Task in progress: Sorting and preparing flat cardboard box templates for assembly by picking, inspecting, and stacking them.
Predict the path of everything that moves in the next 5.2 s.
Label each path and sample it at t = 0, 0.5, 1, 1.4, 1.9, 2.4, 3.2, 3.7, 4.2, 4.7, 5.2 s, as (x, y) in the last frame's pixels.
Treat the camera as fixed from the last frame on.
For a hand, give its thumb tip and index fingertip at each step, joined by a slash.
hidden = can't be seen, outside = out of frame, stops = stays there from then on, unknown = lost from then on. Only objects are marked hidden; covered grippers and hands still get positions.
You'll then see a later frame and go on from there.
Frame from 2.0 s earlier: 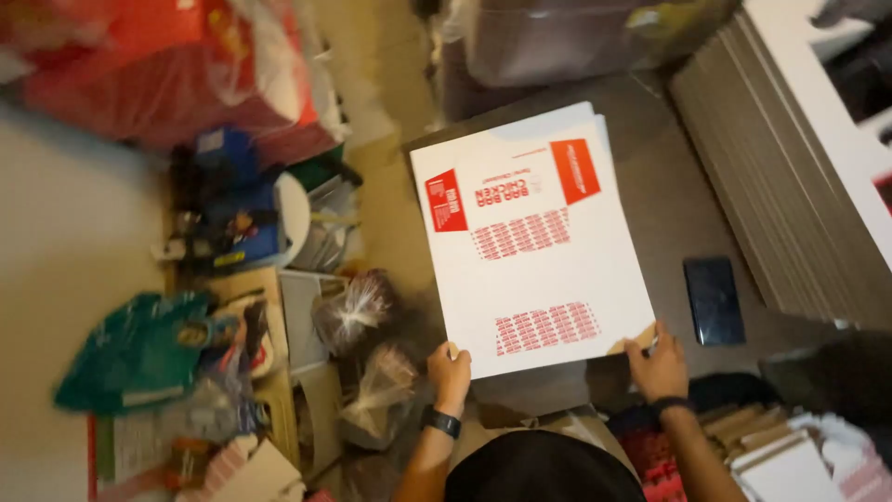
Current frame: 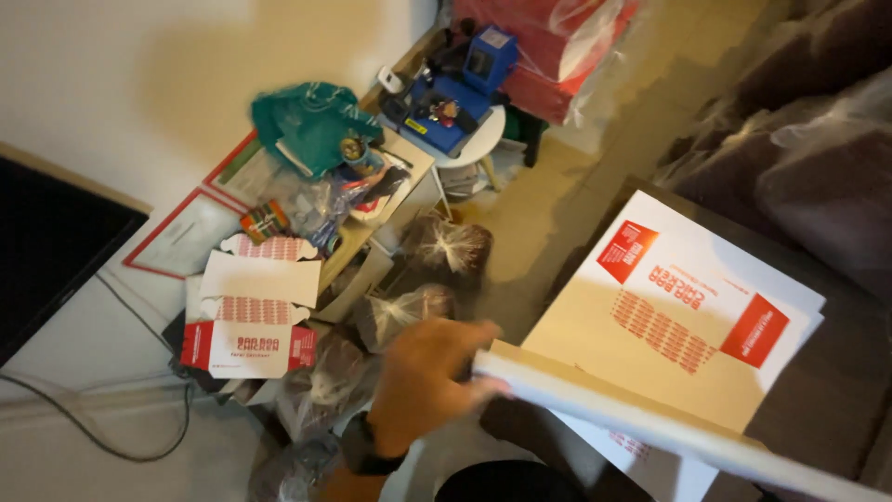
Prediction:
bundle of printed cardboard box templates: (683, 432) (675, 387) (672, 362) (637, 363) (632, 358) (633, 351) (642, 359) (644, 360) (631, 377) (623, 369) (620, 367)
left hand: (511, 390)/(486, 338) (523, 358)/(501, 323) (539, 359)/(520, 360) (529, 377)/(519, 372) (524, 371)/(511, 375) (526, 381)/(518, 385) (533, 382)/(526, 376) (530, 383)/(524, 383) (512, 420)/(486, 416) (541, 449)/(624, 454) (553, 455)/(628, 455)

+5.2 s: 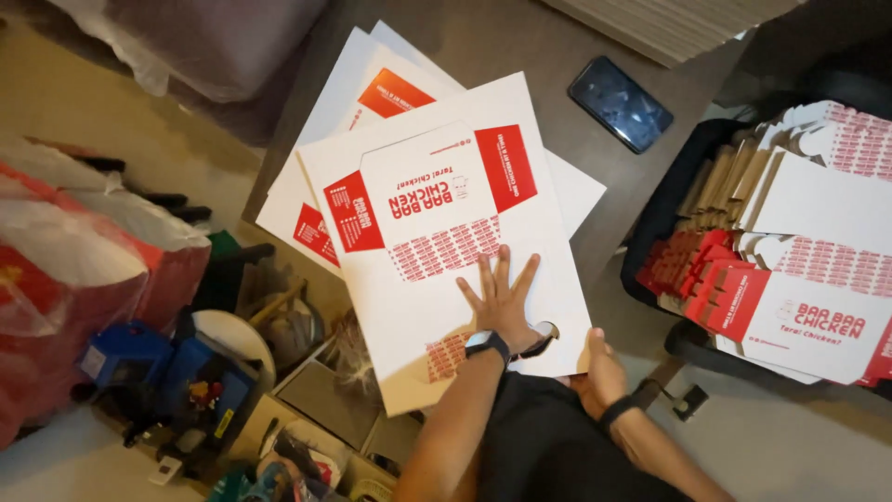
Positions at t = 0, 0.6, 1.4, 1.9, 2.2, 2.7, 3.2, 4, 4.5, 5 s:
bundle of printed cardboard box templates: (446, 248) (448, 250) (450, 246) (452, 245) (448, 245) (447, 251) (470, 254) (477, 244) (470, 239) (467, 259)
left hand: (541, 338)/(533, 256) (541, 291)/(482, 235) (546, 286)/(471, 232) (547, 282)/(472, 229) (536, 344)/(505, 262) (501, 333)/(483, 278) (403, 333)/(402, 338) (427, 321)/(429, 335) (445, 369)/(430, 391) (481, 380)/(470, 375)
right hand: (592, 324)/(576, 330) (557, 278)/(571, 279) (561, 288)/(572, 275) (551, 310)/(566, 309) (546, 322)/(568, 332) (545, 329)/(571, 339) (484, 325)/(489, 325) (433, 346)/(445, 348) (432, 353)/(462, 362) (455, 409)/(485, 373)

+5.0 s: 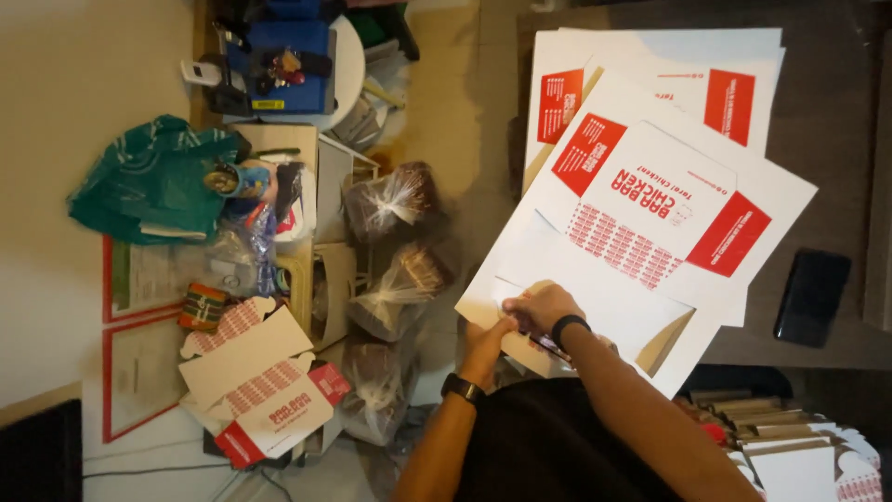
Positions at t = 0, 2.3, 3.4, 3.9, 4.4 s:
bundle of printed cardboard box templates: (627, 251) (722, 260) (640, 225) (634, 226) (629, 224)
left hand: (518, 320)/(505, 309) (524, 351)/(509, 320) (523, 286)/(495, 292) (516, 293)/(492, 304) (518, 280)/(493, 294)

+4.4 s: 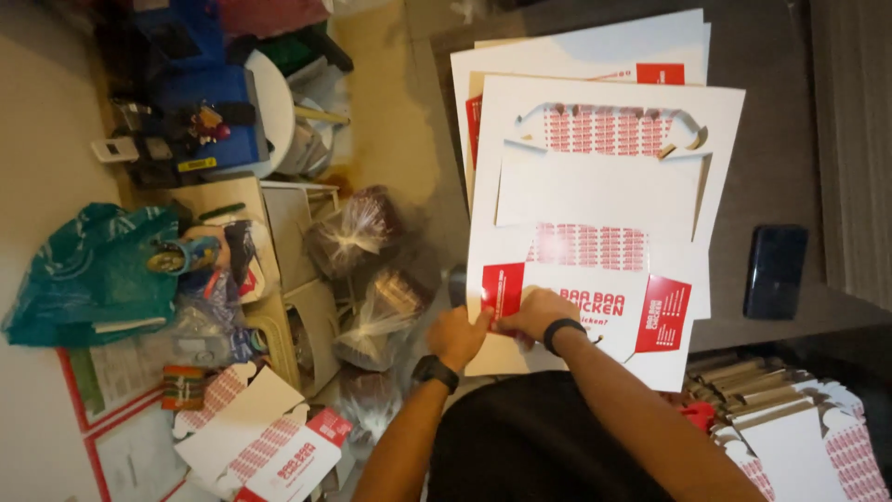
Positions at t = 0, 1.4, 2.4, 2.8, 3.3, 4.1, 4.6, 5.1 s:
bundle of printed cardboard box templates: (592, 240) (601, 239) (580, 256) (563, 253) (565, 265) (553, 260) (572, 266) (582, 253)
left hand: (492, 313)/(471, 327) (496, 322)/(479, 323) (470, 330)/(448, 308) (586, 371)/(621, 304) (601, 335)/(643, 286) (615, 333)/(626, 258) (610, 333)/(630, 250) (622, 332)/(626, 246)
right hand: (494, 326)/(520, 338) (498, 332)/(529, 328) (584, 333)/(582, 330) (640, 379)/(612, 385) (636, 398)/(624, 408) (630, 308)/(642, 318) (691, 290)/(646, 316) (689, 276)/(683, 319)

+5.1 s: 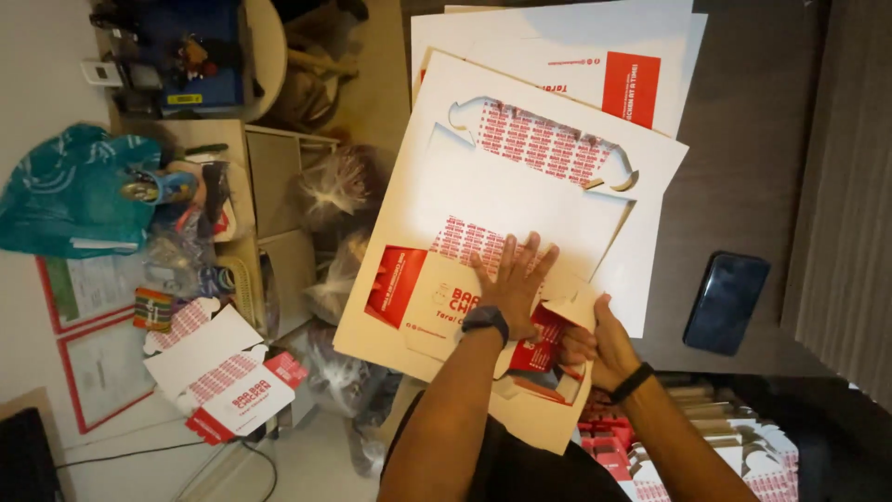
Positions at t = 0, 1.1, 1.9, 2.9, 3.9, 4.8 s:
bundle of printed cardboard box templates: (509, 248) (498, 238) (493, 233) (496, 238) (505, 263) (502, 271)
left hand: (537, 335)/(555, 249) (551, 251)/(555, 207) (554, 301)/(562, 219) (504, 273)/(515, 214) (416, 223)/(402, 227) (417, 234)/(403, 227)
right hand: (609, 291)/(588, 333) (559, 302)/(582, 299) (553, 306)/(579, 307) (529, 330)/(555, 324) (441, 221)/(441, 246) (416, 248)/(421, 284)

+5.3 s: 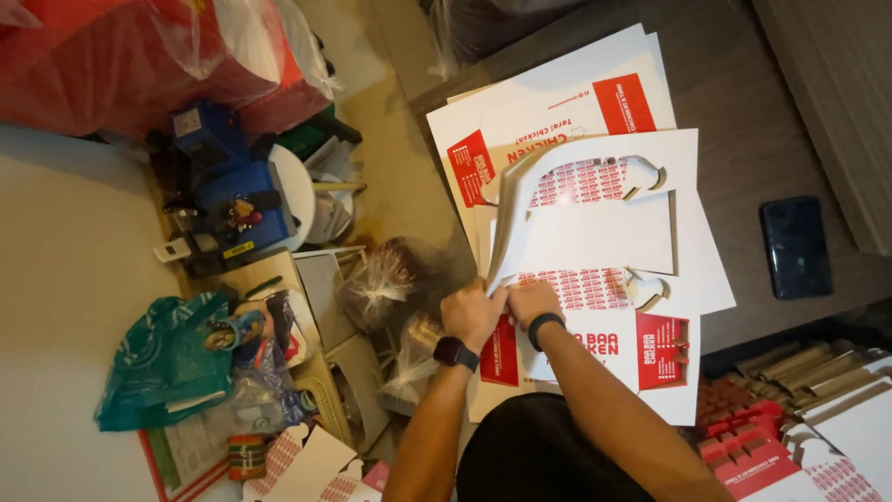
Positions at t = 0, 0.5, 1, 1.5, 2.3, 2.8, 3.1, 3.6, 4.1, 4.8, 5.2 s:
bundle of printed cardboard box templates: (592, 283) (587, 288) (597, 286) (605, 290) (590, 295) (593, 291) (591, 287) (603, 315) (622, 331) (590, 389) (590, 389)
bundle of white cardboard offcut frames: hidden hidden hidden hidden hidden hidden hidden (592, 314) (624, 354) (659, 403) (802, 399)
left hand: (498, 286)/(482, 291) (502, 290)/(475, 285) (505, 330)/(485, 316) (510, 351)/(504, 338) (502, 292)/(495, 302) (511, 331)/(500, 336) (519, 356)/(505, 352) (523, 364)/(512, 363) (552, 406)/(529, 371) (490, 394)/(464, 349) (543, 381)/(514, 335)
right hand: (500, 297)/(510, 321) (504, 299)/(511, 313) (505, 346)/(522, 343) (519, 333)/(528, 317) (504, 354)/(522, 352) (519, 317)/(524, 308) (524, 323)/(527, 312) (672, 365)/(697, 288) (706, 387)/(716, 323) outside/(814, 456) (818, 441)/outside

